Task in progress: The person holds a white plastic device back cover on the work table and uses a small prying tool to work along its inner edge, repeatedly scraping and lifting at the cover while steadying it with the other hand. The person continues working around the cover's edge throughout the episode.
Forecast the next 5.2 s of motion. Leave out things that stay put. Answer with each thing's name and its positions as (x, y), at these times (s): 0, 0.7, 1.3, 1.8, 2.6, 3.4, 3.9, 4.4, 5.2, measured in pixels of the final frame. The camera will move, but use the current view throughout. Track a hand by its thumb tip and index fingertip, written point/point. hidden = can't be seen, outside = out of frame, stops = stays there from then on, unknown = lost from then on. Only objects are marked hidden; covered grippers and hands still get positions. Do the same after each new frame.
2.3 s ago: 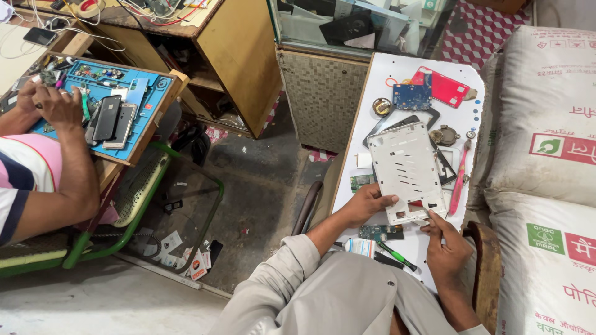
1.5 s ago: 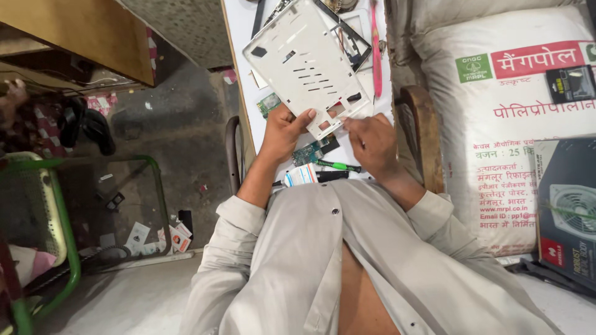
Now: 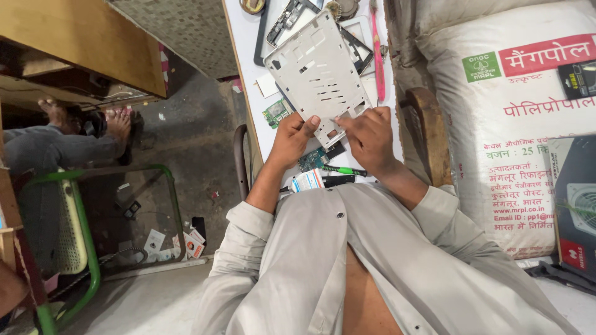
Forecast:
small metal prying tool: (334, 120) (359, 100) (336, 117) (338, 109) (345, 99) (342, 101) (343, 97) (346, 95) (348, 92)
left hand: (314, 118)/(324, 118) (317, 119)/(325, 118) (316, 117)/(322, 115) (322, 114)/(326, 111) (325, 116)/(327, 108) (325, 112)/(327, 108) stops
right hand: (347, 125)/(338, 121) (365, 112)/(355, 104) (354, 121)/(340, 113) (351, 111)/(343, 107) (354, 104)/(350, 97) (349, 106)/(349, 102) (351, 105)/(350, 101) (350, 103)/(351, 101) (354, 100)/(353, 97)

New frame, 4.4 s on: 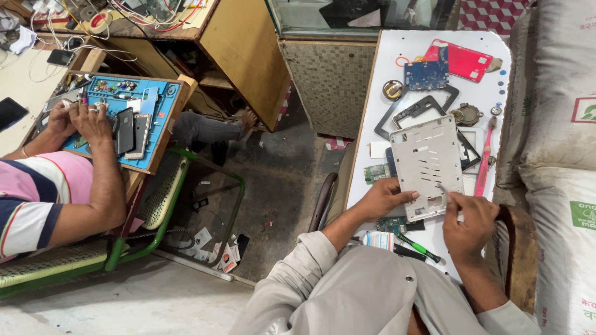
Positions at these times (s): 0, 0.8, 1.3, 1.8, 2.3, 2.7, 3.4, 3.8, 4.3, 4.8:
white plastic back cover: (426, 167) (426, 167) (425, 166) (429, 170) (418, 170) (412, 165) (415, 166) (410, 167) (403, 164) (401, 165)
small metal prying tool: (443, 189) (446, 187) (436, 191) (439, 193) (434, 204) (450, 198) (441, 199) (455, 194) (451, 190) (443, 192)
left hand: (415, 195)/(419, 191) (415, 195)/(417, 194) (415, 195)/(419, 193) (415, 196)/(419, 194) (409, 207)/(411, 208) (404, 202)/(408, 200) (403, 201)/(409, 199) (402, 201)/(407, 200) (393, 196)/(399, 195) (391, 198)/(396, 196)
right hand: (445, 197)/(447, 196) (449, 196)/(449, 193) (447, 198)/(446, 194) (450, 199)/(451, 198) (444, 211)/(444, 208) (456, 208)/(455, 204) (450, 211)/(446, 205) (461, 206)/(459, 200) (455, 203)/(455, 195) (452, 206)/(451, 197)

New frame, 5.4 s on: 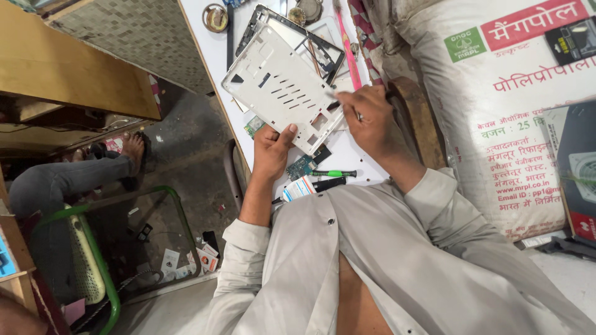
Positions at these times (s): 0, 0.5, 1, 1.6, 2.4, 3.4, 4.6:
white plastic back cover: (284, 89) (283, 89) (283, 87) (285, 80) (299, 72) stops
small metal prying tool: (332, 94) (328, 96) (334, 89) (316, 108) (335, 81) (327, 85) (316, 103)
left hand: (292, 128)/(297, 122) (291, 127)/(296, 121) (290, 123)/(295, 118) (293, 118)/(298, 116) (308, 102)/(313, 98) stops
right hand: (344, 101)/(339, 94) (341, 102)/(333, 96) (345, 97)/(339, 90) (333, 113)/(323, 107) (344, 87)/(342, 81) (336, 92)/(332, 86) (328, 108)/(322, 106)

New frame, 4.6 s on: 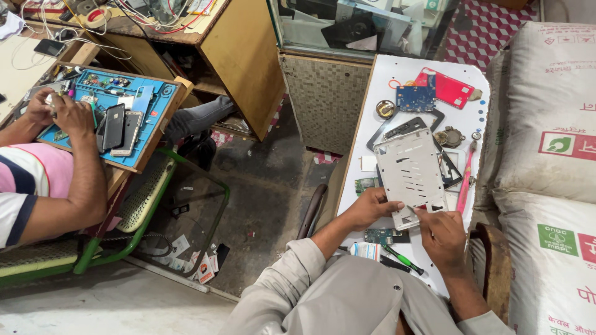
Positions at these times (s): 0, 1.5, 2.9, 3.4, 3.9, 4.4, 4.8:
small metal prying tool: (413, 208) (435, 203) (438, 201) (438, 202) (438, 201) (435, 205) (428, 204)
left hand: (401, 205)/(404, 202) (408, 203)/(414, 197) (413, 204)/(419, 197) (414, 204)/(420, 197) (413, 203)/(419, 196) (412, 205)/(418, 199) (409, 204)/(413, 201)
right hand: (420, 218)/(418, 213) (443, 212)/(436, 208) (451, 219)/(447, 212) (451, 219)/(448, 212) (450, 219)/(447, 212) (445, 215)/(444, 212) (433, 212)/(433, 207)

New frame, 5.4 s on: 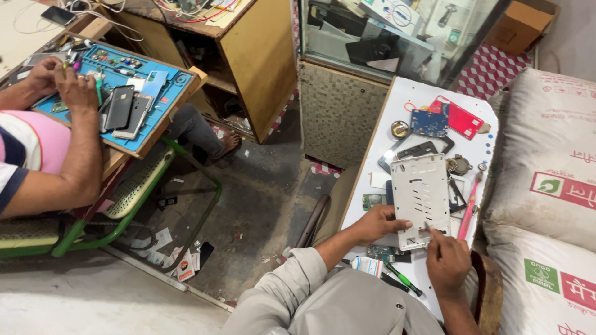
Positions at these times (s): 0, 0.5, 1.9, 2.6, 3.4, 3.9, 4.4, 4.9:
left hand: (410, 224)/(413, 222) (408, 226)/(411, 223) (402, 225)/(406, 221) (399, 224)/(403, 221) stops

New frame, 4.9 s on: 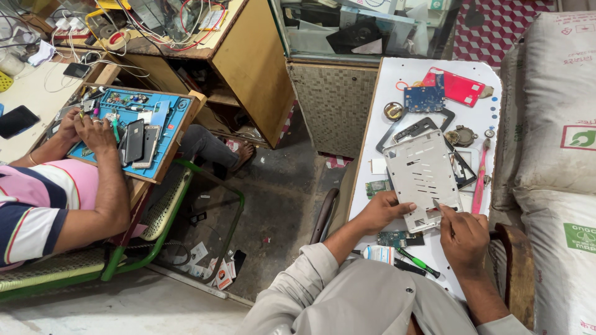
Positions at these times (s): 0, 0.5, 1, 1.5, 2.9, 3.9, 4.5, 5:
right hand: (442, 213)/(441, 207) (438, 214)/(437, 207) (440, 214)/(439, 209) (438, 217)/(436, 209) (433, 215)/(432, 206) stops

